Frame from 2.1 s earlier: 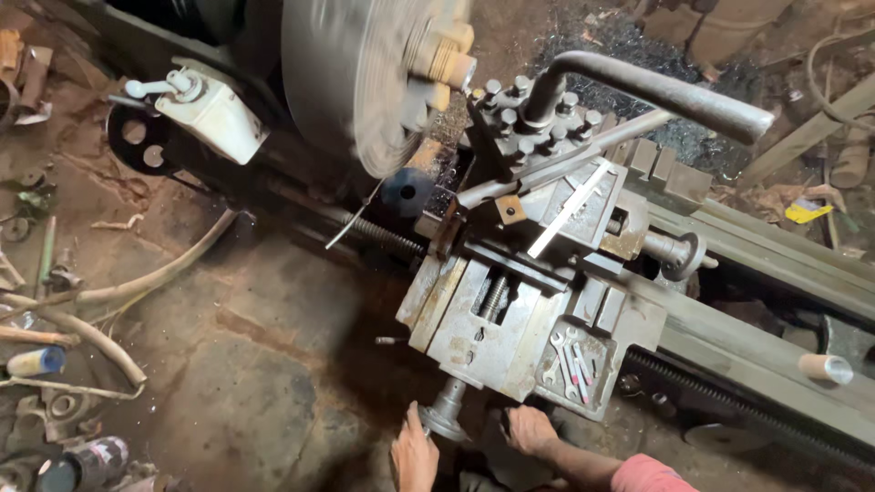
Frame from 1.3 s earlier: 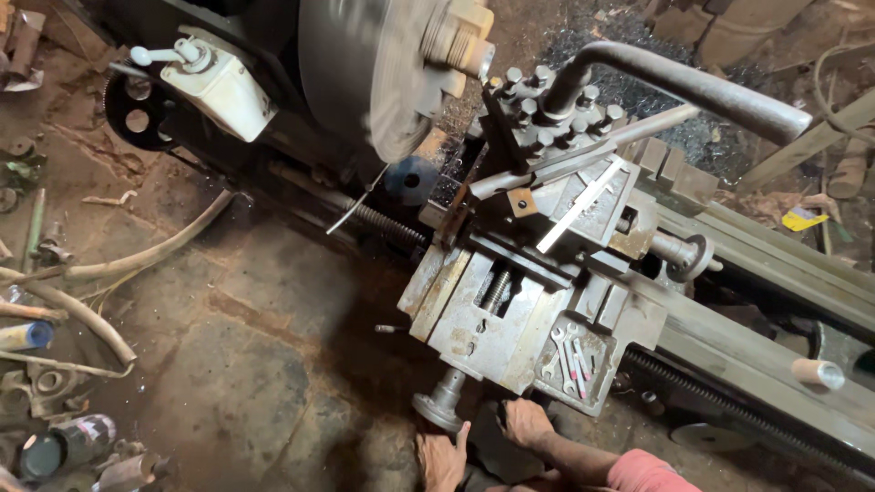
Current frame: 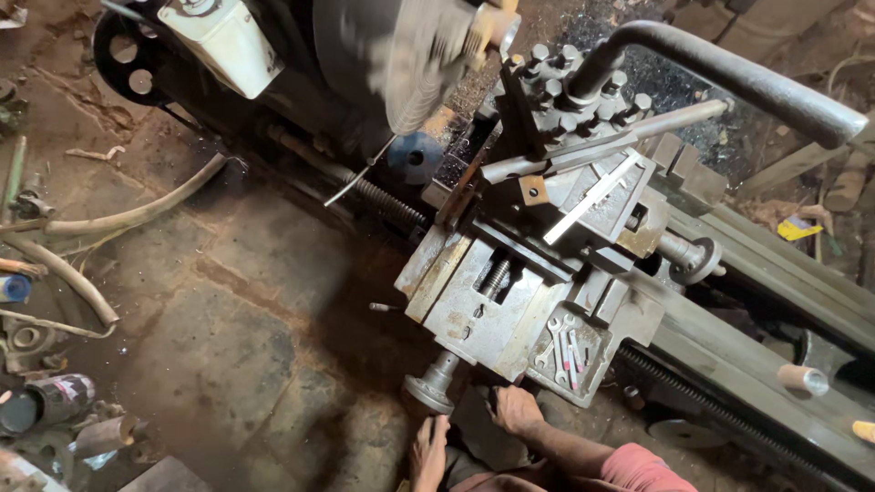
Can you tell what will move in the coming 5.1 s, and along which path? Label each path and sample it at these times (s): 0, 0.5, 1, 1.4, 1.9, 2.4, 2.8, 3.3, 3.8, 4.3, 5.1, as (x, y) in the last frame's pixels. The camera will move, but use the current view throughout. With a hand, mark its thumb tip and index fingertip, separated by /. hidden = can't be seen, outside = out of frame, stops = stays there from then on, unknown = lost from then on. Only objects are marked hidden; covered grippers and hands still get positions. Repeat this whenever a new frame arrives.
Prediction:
left hand: (452, 411)/(446, 412) (424, 407)/(415, 411) (408, 395)/(396, 390) (449, 414)/(432, 405) (411, 396)/(398, 393) (422, 407)/(414, 404) (404, 395)/(391, 385) (447, 417)/(430, 410) (430, 389)/(409, 375) (425, 406)/(402, 365) (425, 380)/(420, 359)
right hand: (467, 391)/(485, 380) (471, 390)/(486, 383) (468, 391)/(486, 386) (467, 389)/(483, 376) (468, 389)/(486, 375) (468, 392)/(487, 385) (466, 390)/(483, 381) (465, 393)/(482, 386) (466, 399)/(484, 380) (481, 409)/(471, 367) (483, 416)/(469, 366)

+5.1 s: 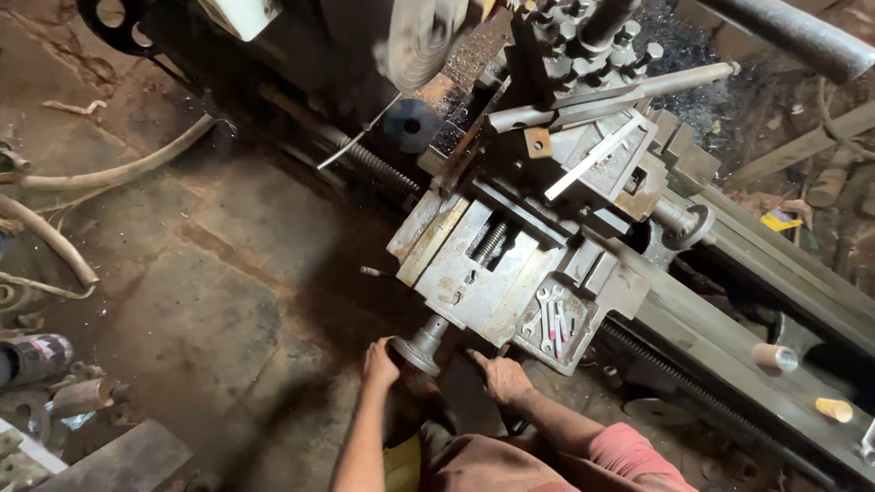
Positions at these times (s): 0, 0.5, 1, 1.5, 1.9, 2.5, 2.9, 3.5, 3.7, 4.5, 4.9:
left hand: (413, 345)/(409, 324) (448, 357)/(406, 343) (400, 331)/(439, 368) (429, 374)/(391, 332) (399, 361)/(392, 321) (427, 349)/(408, 340) (446, 358)/(428, 373) (394, 326)/(412, 367) (404, 345)/(390, 327) (436, 354)/(418, 344) (422, 364)/(410, 364)

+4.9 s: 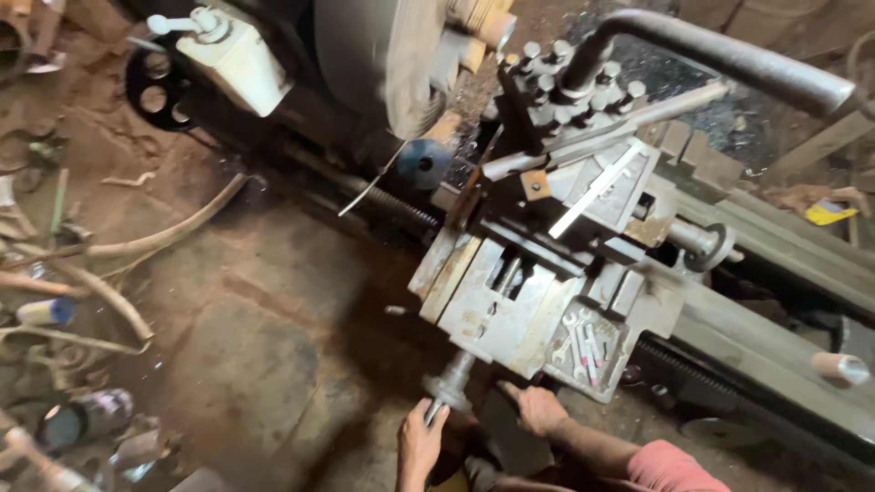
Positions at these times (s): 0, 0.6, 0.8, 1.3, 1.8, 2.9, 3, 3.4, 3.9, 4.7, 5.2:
left hand: (454, 399)/(442, 399) (438, 404)/(420, 393) (463, 420)/(446, 406) (424, 396)/(406, 375) (456, 381)/(444, 368) (467, 393)/(428, 355) (471, 396)/(427, 357) (476, 395)/(432, 369) (471, 391)/(433, 363) (474, 395)/(445, 377) (443, 376)/(430, 363)

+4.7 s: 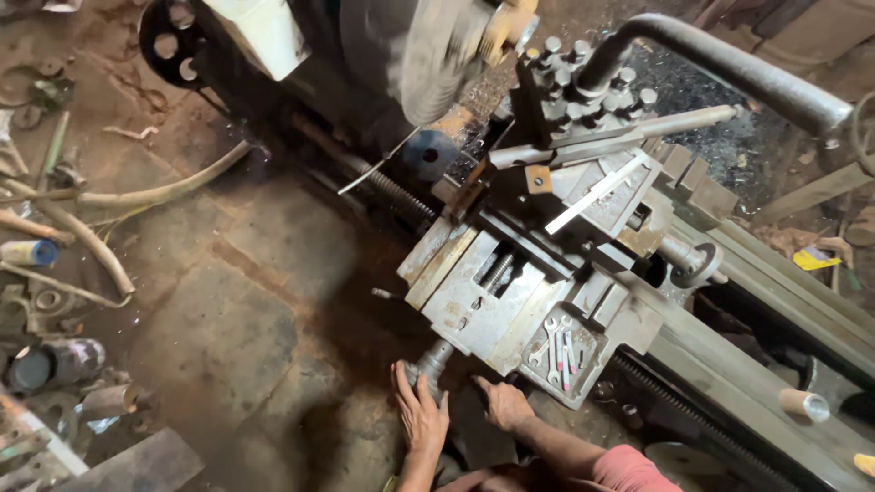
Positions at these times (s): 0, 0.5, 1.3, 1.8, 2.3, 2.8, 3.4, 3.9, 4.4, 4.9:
left hand: (448, 387)/(422, 365) (420, 364)/(409, 351) (449, 396)/(410, 365) (412, 380)/(400, 358) (430, 394)/(407, 372) (411, 384)/(401, 360) (412, 368)/(407, 351) (456, 383)/(416, 375) (410, 355)/(439, 402) (430, 390)/(392, 348)

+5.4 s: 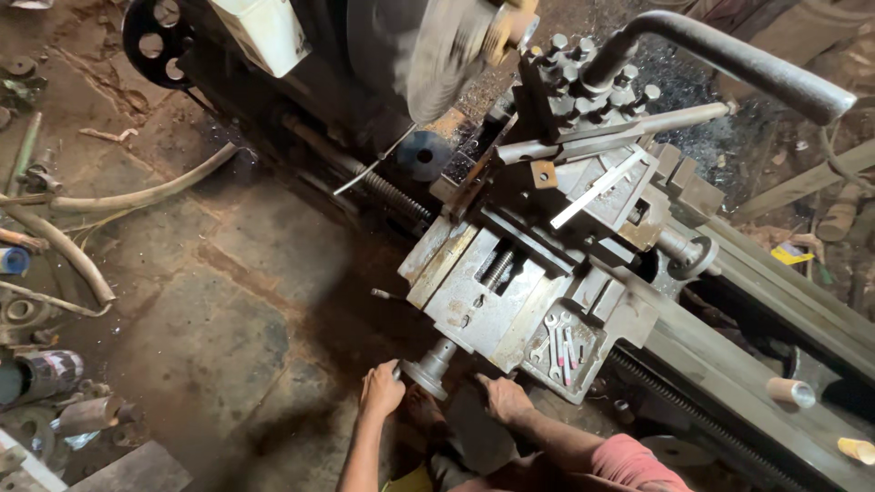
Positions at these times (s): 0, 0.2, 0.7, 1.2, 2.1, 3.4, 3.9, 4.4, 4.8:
left hand: (399, 370)/(408, 350) (399, 365)/(406, 347) (452, 377)/(397, 367) (441, 374)/(428, 390) (434, 385)/(393, 346) (441, 378)/(422, 351) (432, 384)/(420, 389) (414, 377)/(409, 377) (415, 383)/(406, 375)
right hand: (472, 398)/(464, 355) (467, 394)/(461, 349) (471, 394)/(462, 352) (477, 398)/(467, 360) (471, 399)/(462, 356) (474, 399)/(467, 357) (477, 403)/(467, 362) (469, 381)/(458, 351) (465, 377)/(457, 345)

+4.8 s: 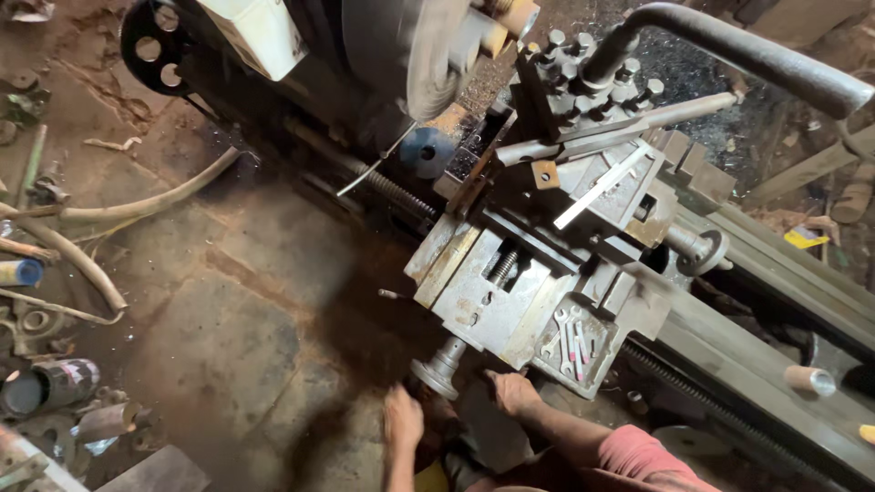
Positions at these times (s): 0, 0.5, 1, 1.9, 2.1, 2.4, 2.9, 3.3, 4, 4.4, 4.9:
left hand: (426, 383)/(416, 374) (447, 394)/(438, 395) (411, 351)/(432, 356) (444, 385)/(432, 355) (452, 390)/(426, 354) (458, 395)/(425, 357) (452, 388)/(417, 348) (445, 385)/(433, 347) (459, 394)/(424, 360) (457, 392)/(427, 362) (443, 361)/(408, 349)
right hand: (476, 376)/(466, 343) (475, 388)/(469, 351) (475, 394)/(472, 349) (480, 386)/(476, 357) (488, 382)/(475, 355) (488, 379)/(474, 358) (481, 372)/(471, 354) (476, 377)/(472, 362) (481, 371)/(472, 356) (481, 371)/(470, 349) (482, 375)/(474, 363)

